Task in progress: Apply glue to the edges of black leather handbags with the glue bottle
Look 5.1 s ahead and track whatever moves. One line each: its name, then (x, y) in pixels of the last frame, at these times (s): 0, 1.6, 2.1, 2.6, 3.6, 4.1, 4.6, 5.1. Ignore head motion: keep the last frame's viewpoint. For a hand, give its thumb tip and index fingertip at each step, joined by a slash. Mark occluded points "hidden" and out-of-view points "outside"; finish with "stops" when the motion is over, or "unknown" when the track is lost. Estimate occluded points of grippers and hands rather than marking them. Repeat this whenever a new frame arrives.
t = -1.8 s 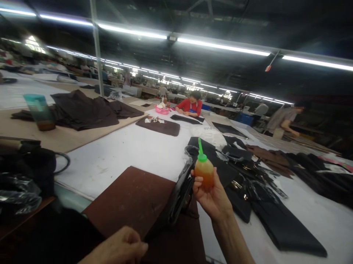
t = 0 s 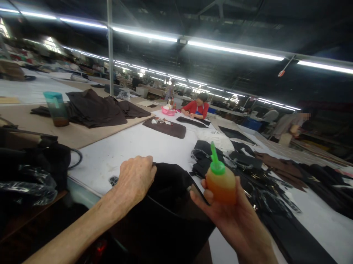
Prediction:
black leather handbag: (163, 216) (158, 218) (162, 221) (167, 219) (112, 235) (108, 239) (104, 241) (100, 242)
glue bottle with green nozzle: (221, 185) (220, 197) hidden hidden (217, 204) (201, 200) (199, 198) (200, 197)
left hand: (151, 166)/(146, 173) (172, 214)/(168, 181) (181, 208)/(174, 191) (174, 190)/(177, 191) (150, 185)/(150, 186) (141, 191)/(142, 189) stops
right hand: (238, 174)/(216, 171) (239, 187)/(210, 186) unknown

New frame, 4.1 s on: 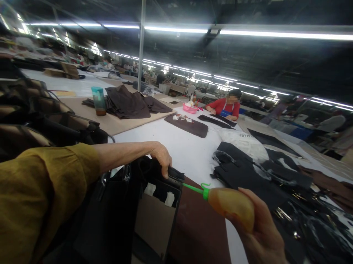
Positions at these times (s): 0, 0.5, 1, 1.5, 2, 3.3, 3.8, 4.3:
black leather handbag: (135, 216) (131, 216) (128, 217) (137, 215) (138, 217) (141, 207) (152, 184) (149, 192)
glue bottle with green nozzle: (230, 206) (227, 203) (228, 202) (224, 205) (221, 210) (206, 248) (226, 232) (221, 213)
left hand: (164, 181)/(165, 180) (164, 181)/(165, 181) (165, 180)/(166, 181) (166, 178)/(166, 179) (166, 178)/(166, 180) (165, 179)/(165, 181) (175, 160)/(175, 159) (178, 167)/(178, 164)
right hand: (230, 208)/(240, 193) (227, 207)/(237, 192) (228, 208)/(237, 192) (224, 207)/(231, 192) (220, 214)/(227, 197) (204, 253)/(210, 229) (230, 231)/(226, 218) (225, 212)/(225, 204)

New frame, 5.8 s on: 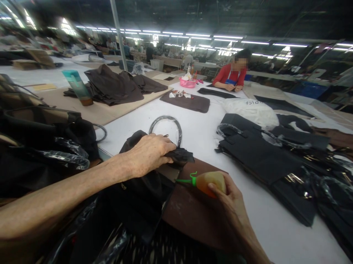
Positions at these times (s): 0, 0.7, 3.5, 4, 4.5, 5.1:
black leather handbag: (142, 189) (142, 188) (145, 183) (143, 185) (143, 185) (145, 178)
glue bottle with green nozzle: (210, 183) (209, 196) (209, 241) (207, 242) (208, 226) (204, 202)
left hand: (170, 160)/(170, 154) (171, 158)/(171, 153) (173, 159)/(171, 155) (172, 158)/(170, 155) (171, 155)/(171, 153) (174, 147)/(173, 147)
right hand: (210, 182)/(213, 175) (209, 193)/(213, 185) (212, 233)/(205, 226) (211, 233)/(203, 228) (210, 225)/(216, 210) (202, 207)/(212, 189)

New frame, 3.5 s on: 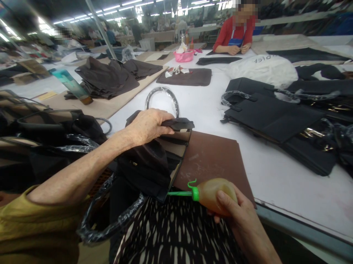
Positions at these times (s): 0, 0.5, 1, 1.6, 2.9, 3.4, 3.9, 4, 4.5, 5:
black leather handbag: (149, 158) (147, 160) (148, 160) (149, 154) (153, 151) (153, 127) (189, 147) (187, 147) (174, 157) (170, 149)
glue bottle with green nozzle: (216, 197) (214, 197) (214, 185) (209, 167) outside outside outside (344, 131) (230, 85) (220, 85)
left hand: (172, 132)/(170, 130) (171, 132)/(169, 130) (170, 130)/(169, 128) (172, 122)/(172, 122) (165, 122)/(173, 117) (163, 101)/(171, 105) (190, 180)/(189, 185) (186, 182)/(186, 190) (168, 198)/(184, 200) unknown
right hand: (218, 190)/(212, 186) (216, 190)/(211, 188) (215, 183)/(222, 173) (208, 171)/(217, 155) unknown

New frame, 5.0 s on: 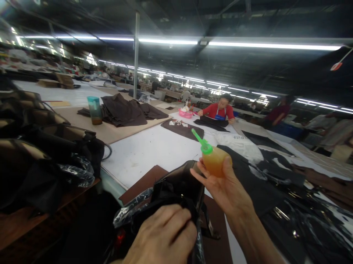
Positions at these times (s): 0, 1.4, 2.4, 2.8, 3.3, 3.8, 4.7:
black leather handbag: (174, 198) (170, 182) (174, 180) (173, 180) (173, 180) (170, 177) (142, 206)
glue bottle with green nozzle: (215, 161) (214, 156) (205, 154) (203, 154) (207, 154) (230, 173) (239, 206)
right hand: (226, 154)/(211, 153) (222, 149)/(212, 147) (213, 148)/(206, 146) (214, 148)/(205, 148) (217, 147)/(207, 149) (246, 166)/(223, 163) (245, 206)/(242, 192)

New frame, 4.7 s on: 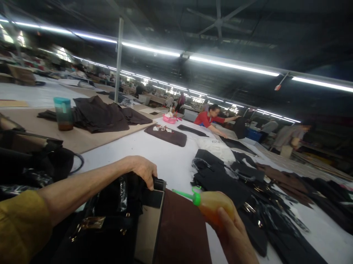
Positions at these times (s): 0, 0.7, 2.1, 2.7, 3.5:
black leather handbag: (119, 224) (113, 217) (107, 247) stops
glue bottle with green nozzle: (215, 208) (207, 205) (210, 205) (205, 204) (205, 205)
left hand: (150, 190)/(150, 191) (145, 191)/(145, 191) (150, 196)/(150, 196) (150, 200)/(150, 198) (151, 201)/(150, 200)
right hand: (219, 207)/(218, 194) (210, 202)/(208, 194) (210, 207)/(215, 190) (205, 206)/(211, 189) (204, 209)/(211, 191)

